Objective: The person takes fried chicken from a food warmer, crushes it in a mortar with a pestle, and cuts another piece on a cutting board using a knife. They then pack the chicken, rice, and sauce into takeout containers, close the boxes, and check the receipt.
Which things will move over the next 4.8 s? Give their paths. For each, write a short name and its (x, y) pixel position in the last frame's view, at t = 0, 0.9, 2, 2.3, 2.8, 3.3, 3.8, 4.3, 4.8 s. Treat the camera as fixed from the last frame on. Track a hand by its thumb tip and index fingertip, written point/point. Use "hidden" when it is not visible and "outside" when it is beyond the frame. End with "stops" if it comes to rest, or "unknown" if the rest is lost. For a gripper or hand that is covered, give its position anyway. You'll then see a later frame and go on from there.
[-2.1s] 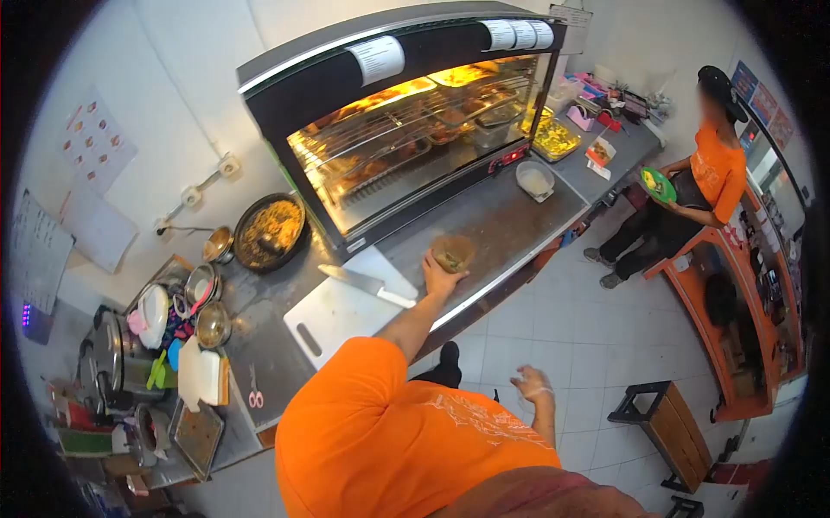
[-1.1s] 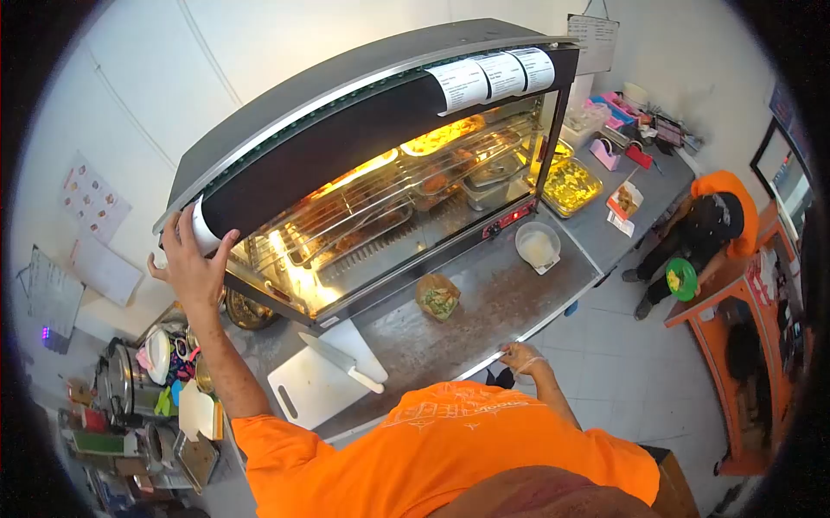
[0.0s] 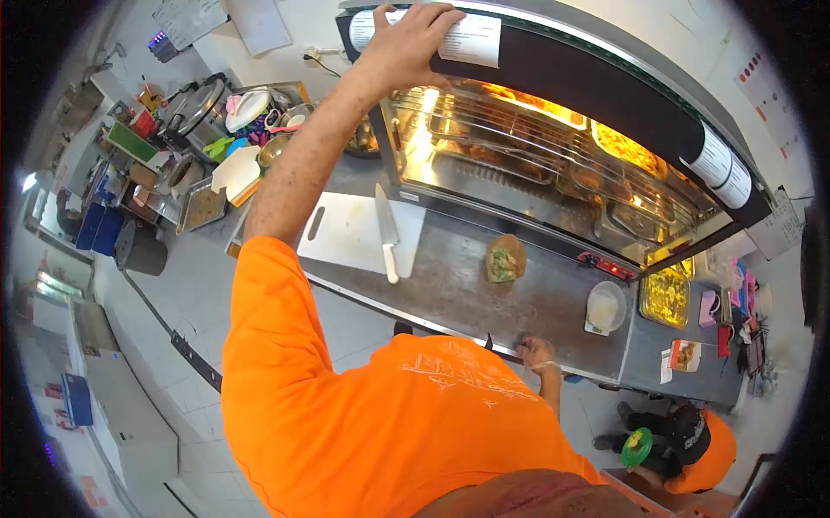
sliding glass warmer door: (473, 149) (522, 159) (582, 162) (582, 162) hidden hidden hidden hidden hidden
piece of fried chicken: hidden hidden (481, 134) (399, 189) (360, 109) stops
dark stone pestle: (361, 133) (361, 133) (361, 133) (361, 133) (363, 108) (364, 84) (364, 112) (360, 98) (359, 132)
left hand: (449, 76)/(460, 10) (474, 196)/(453, 152) (320, 281)/(307, 272) (283, 257)/(276, 253) (247, 260)/(240, 257) (246, 289)/(240, 286) (252, 303)/(247, 301) (259, 319)/(254, 315) (258, 350)/(258, 357)
right hand: (519, 349)/(525, 341) (470, 281)/(480, 274) (480, 126)/(492, 122) (401, 180)/(402, 179) (349, 112)/(363, 113) (348, 92)/(359, 82) (357, 114)/(369, 103) (344, 112)/(347, 101) (348, 134)/(361, 125)

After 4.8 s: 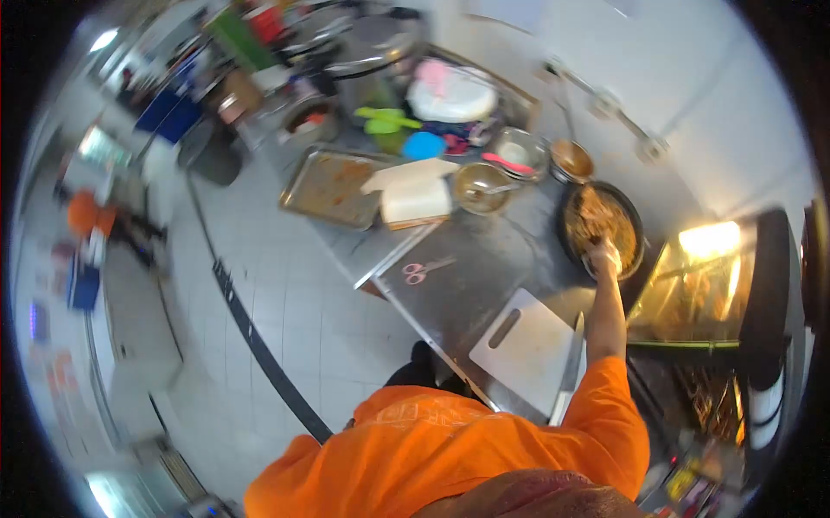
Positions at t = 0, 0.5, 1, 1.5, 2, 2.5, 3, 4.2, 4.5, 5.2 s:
printed meal box with red sides: hidden hidden (295, 11) (295, 11) outside (269, 87) (400, 286) (392, 249) stops
left hand: (361, 413)/(353, 411) (268, 325)/(264, 314) (234, 199)/(236, 193) (277, 17)/(281, 13) outside (240, 83)/(240, 84) (304, 63)/(313, 43) unknown
right hand: (589, 243)/(603, 237) (267, 239)/(289, 225) (278, 137)/(283, 143) (262, 121)/(266, 124) (262, 63)/(264, 65) (268, 99)/(285, 99) (398, 310)/(402, 320) unknown

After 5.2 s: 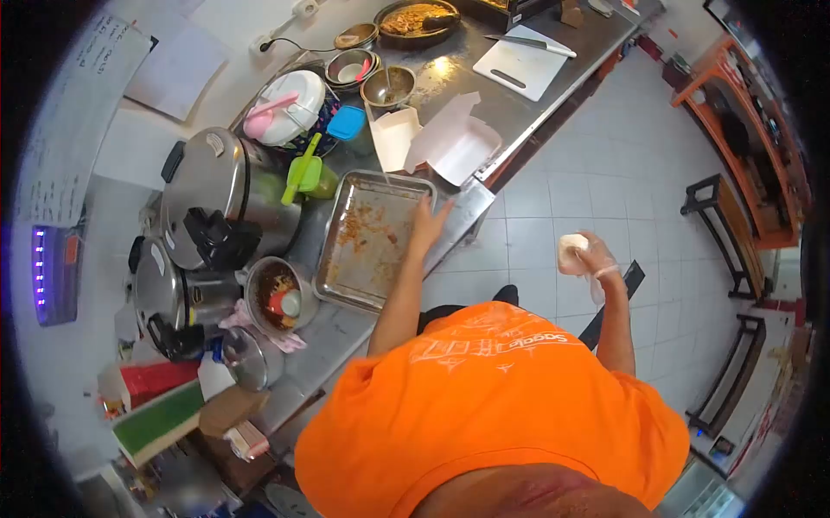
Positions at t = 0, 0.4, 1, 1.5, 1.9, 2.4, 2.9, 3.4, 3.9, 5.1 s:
piece of fried chicken: hidden (400, 23) (400, 23) (392, 26) (392, 24) (462, 39) (545, 90) (559, 27) (560, 16) (560, 16)
printed meal box with red sides: (456, 145) (459, 138) (449, 99) (443, 84) (424, 62) (457, 65) (549, 90) (556, 27) (557, 15) (557, 15)
wrapped white rice portion: (572, 253) (588, 196) (459, 59) (452, 103) (431, 81) (469, 82) (550, 109) (553, 34) (556, 22) (556, 22)
left hand: (445, 202)/(421, 190) (443, 167)/(435, 175) (438, 124)/(434, 125) (442, 110)/(438, 118) (422, 86)/(423, 96) (466, 87)/(460, 96) (542, 111)/(534, 115) (547, 29)/(540, 34) (525, 71)/(516, 77) (544, 19)/(542, 18)
right hand: (569, 244)/(571, 237) (587, 192)/(593, 177) (461, 53)/(456, 51) (388, 27)/(392, 22) (387, 23)/(383, 20) (468, 40)/(455, 39) (589, 5)/(588, 6) (618, 7)/(618, 7) (604, 24)/(598, 24) outside

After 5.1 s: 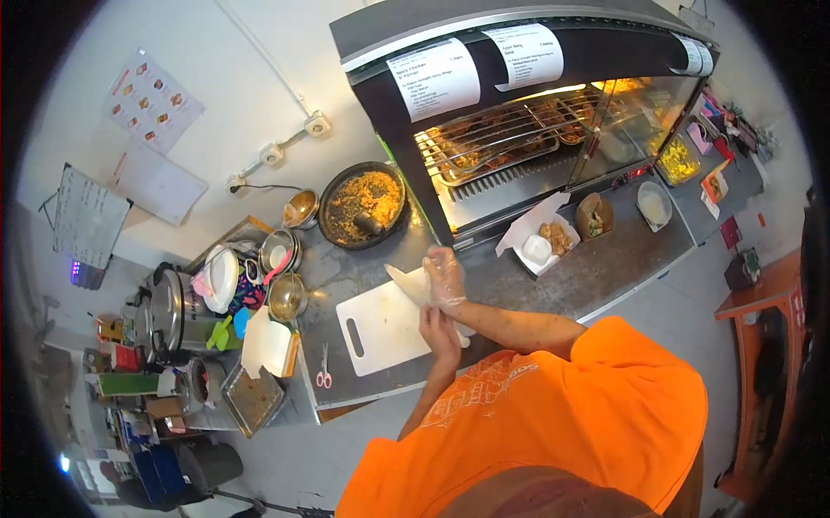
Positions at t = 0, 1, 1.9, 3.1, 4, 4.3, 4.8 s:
small brown kraft takeout box: (594, 216) (594, 216) (684, 228) (735, 173) (736, 182) (735, 183) (731, 186)
left hand: (430, 306)/(433, 301) (446, 279)/(438, 278) (701, 239)/(690, 223) (743, 185)/(739, 177) (739, 179)/(735, 174) (740, 181)/(737, 177) (735, 183)/(733, 182)
right hand: (422, 266)/(427, 257) (610, 218)/(625, 218) (729, 250)/(730, 244) (747, 184)/(745, 180) (743, 186)/(740, 180) (739, 184)/(736, 178) (733, 186)/(729, 184)

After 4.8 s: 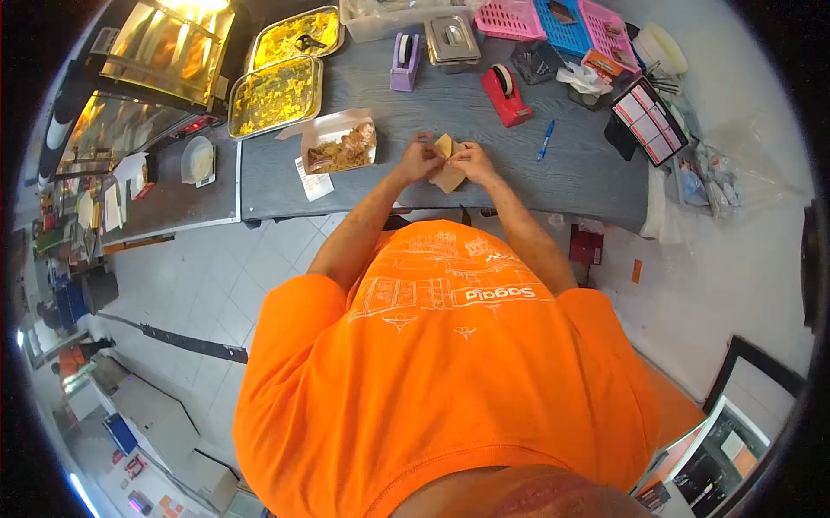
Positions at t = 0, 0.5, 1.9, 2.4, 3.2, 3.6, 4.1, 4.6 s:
blue pen: (546, 140) (546, 140) (327, 191) (336, 201) (417, 122) stops
left hand: (442, 161)/(441, 158) (445, 164)/(444, 155) (311, 200)/(301, 183) (306, 200)/(297, 182) (316, 151)/(305, 142) (304, 146)/(311, 145) (304, 150)/(311, 149) (312, 164)/(321, 131)
right hand: (447, 165)/(452, 158) (451, 155)/(450, 155) (317, 193)/(315, 189) (324, 201)/(322, 195) (372, 140)/(379, 135) (376, 127)/(379, 129) (375, 132)/(377, 133) (362, 150)/(358, 124)

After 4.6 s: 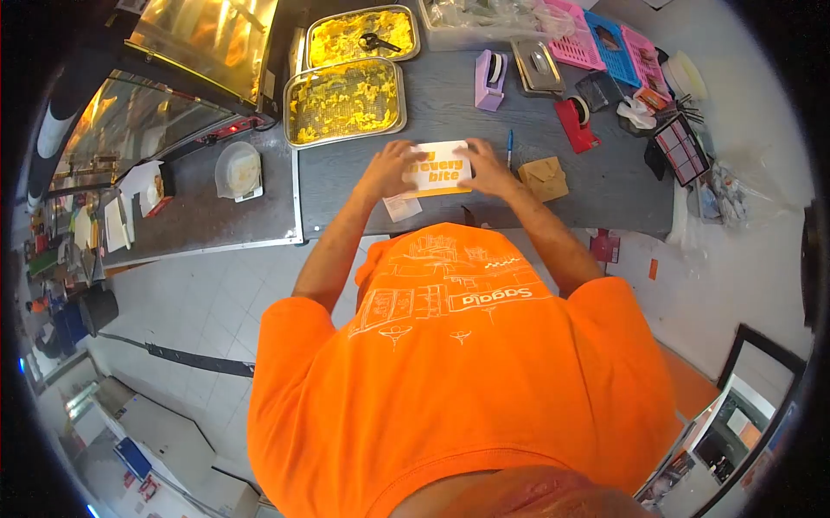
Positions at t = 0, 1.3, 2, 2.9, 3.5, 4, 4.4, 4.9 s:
small brown kraft takeout box: (542, 179) (542, 179) (542, 179) (525, 157) (525, 175) (458, 150) (458, 158) (612, 193)
printed meal box with chicken and crumbs: (436, 168) (467, 158) (455, 159) (452, 162) (452, 162) (438, 172) (446, 173) (612, 213)
white paper receipt: (402, 206) (402, 206) (402, 206) (393, 171) (456, 160) (429, 175) (431, 177) (604, 221)
left hand: (408, 183)/(421, 149) (458, 188)/(459, 156) (455, 188)/(459, 154) (385, 161)/(366, 159) (460, 170)/(454, 141) (435, 185)/(422, 145) (454, 137)/(458, 146) (630, 196)/(615, 194)
right hand: (465, 173)/(462, 146) (595, 151)/(596, 150) (460, 182)/(465, 191) (520, 169)/(542, 138) (515, 188)/(540, 155) (449, 173)/(471, 135) (474, 163)/(462, 163) (639, 205)/(635, 204)

